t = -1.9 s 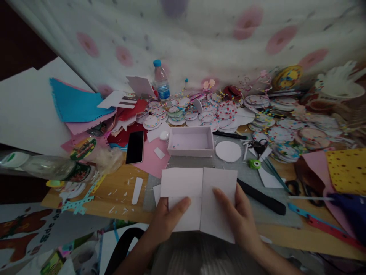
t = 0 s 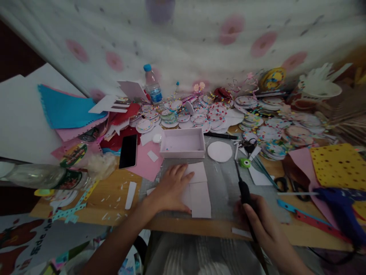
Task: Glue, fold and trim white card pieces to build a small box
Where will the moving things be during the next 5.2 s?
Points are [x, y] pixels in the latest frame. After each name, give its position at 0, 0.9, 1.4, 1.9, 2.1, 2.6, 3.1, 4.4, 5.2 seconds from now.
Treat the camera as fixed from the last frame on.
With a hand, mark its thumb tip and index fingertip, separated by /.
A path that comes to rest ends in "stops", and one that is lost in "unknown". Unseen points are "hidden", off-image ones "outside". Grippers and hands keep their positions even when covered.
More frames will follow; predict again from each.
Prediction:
white folded card: [193, 189] [191, 191] [190, 184] [196, 207] [194, 209] [186, 215] [186, 210] [202, 190] [203, 193]
black utility knife: [247, 202] [260, 215] [248, 191] [258, 203] stops
left hand: [189, 217]/[193, 174] [188, 223]/[194, 185] [183, 206]/[199, 200] [163, 189]/[165, 178] [162, 200]/[165, 185] [165, 192]/[158, 185] [165, 184]/[161, 177] [179, 189]/[178, 183] [178, 189]/[180, 191]
right hand: [244, 206]/[241, 202] [254, 216]/[255, 208] [248, 198]/[252, 188] [230, 209]/[209, 192] [216, 209]/[207, 194] [200, 203]/[200, 190] [202, 200]/[203, 189] [213, 188]/[210, 182] [213, 193]/[212, 185]

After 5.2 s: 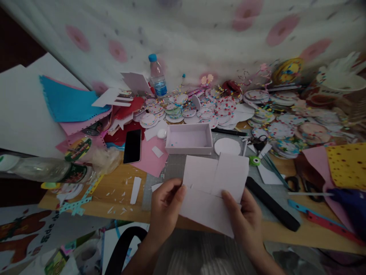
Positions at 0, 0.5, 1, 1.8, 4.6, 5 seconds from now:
white folded card: [213, 191] [200, 203] [209, 194] [205, 189] [184, 201] [184, 201]
blue hot glue gun: [353, 206] [353, 206] [353, 206] [353, 206] [259, 208] [257, 208]
left hand: [187, 186]/[188, 188] [185, 182]/[182, 178] [166, 167]/[168, 160] [190, 190]/[196, 186] [183, 202]/[175, 197] [183, 203]/[177, 197]
right hand: [223, 191]/[221, 182] [211, 212]/[214, 220] [216, 209]/[218, 220] [219, 195]/[218, 214] [235, 210]/[231, 193] [234, 210]/[231, 201]

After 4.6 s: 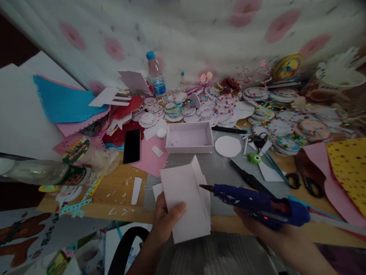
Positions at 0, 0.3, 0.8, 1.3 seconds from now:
right hand: [238, 209]/[234, 191] [237, 209]/[233, 199] [238, 208]/[234, 202] [243, 213]/[250, 223]

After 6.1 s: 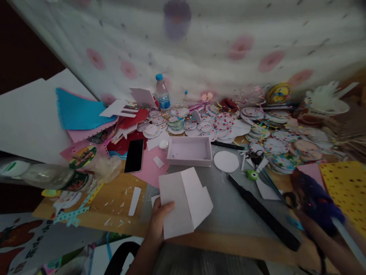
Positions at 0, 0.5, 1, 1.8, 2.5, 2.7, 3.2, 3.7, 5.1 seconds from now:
white folded card: hidden hidden [205, 224] [217, 194] [214, 194] [215, 199] [211, 192] [209, 210] [218, 201]

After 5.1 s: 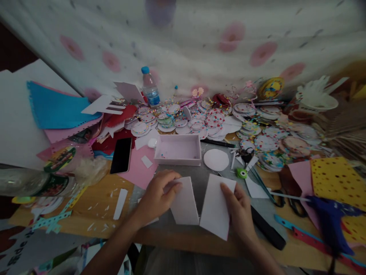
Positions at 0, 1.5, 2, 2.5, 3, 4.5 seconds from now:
white folded card: [203, 205] [190, 206] [206, 199] [196, 214] [197, 216] [194, 205]
left hand: [182, 185]/[184, 183] [184, 186]/[187, 184] [171, 178]/[187, 199] [185, 196]/[181, 205] [186, 197]/[182, 204] [178, 192]/[172, 192]
right hand: [219, 186]/[218, 190] [214, 213]/[214, 185] [225, 208]/[217, 201] [212, 201]/[207, 185] [214, 202]/[209, 187] [219, 204]/[215, 191]

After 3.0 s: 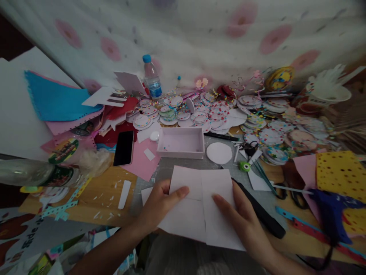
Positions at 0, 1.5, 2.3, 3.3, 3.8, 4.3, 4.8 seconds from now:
white folded card: [200, 206] [197, 196] [198, 204] [196, 194] [177, 195] [193, 177] [193, 175]
black utility knife: [261, 213] [261, 213] [261, 213] [261, 213] [243, 193] [258, 191] [240, 201]
left hand: [190, 188]/[185, 195] [181, 184]/[175, 184] [168, 181]/[171, 173] [188, 174]/[183, 180] [172, 183]/[165, 191] [188, 175]/[181, 178] [190, 173]/[178, 177]
right hand: [218, 193]/[213, 179] [223, 196]/[218, 183] [211, 196]/[210, 190] [209, 183]/[205, 181] [239, 194]/[242, 185] [251, 195]/[244, 184] [233, 202]/[225, 199]

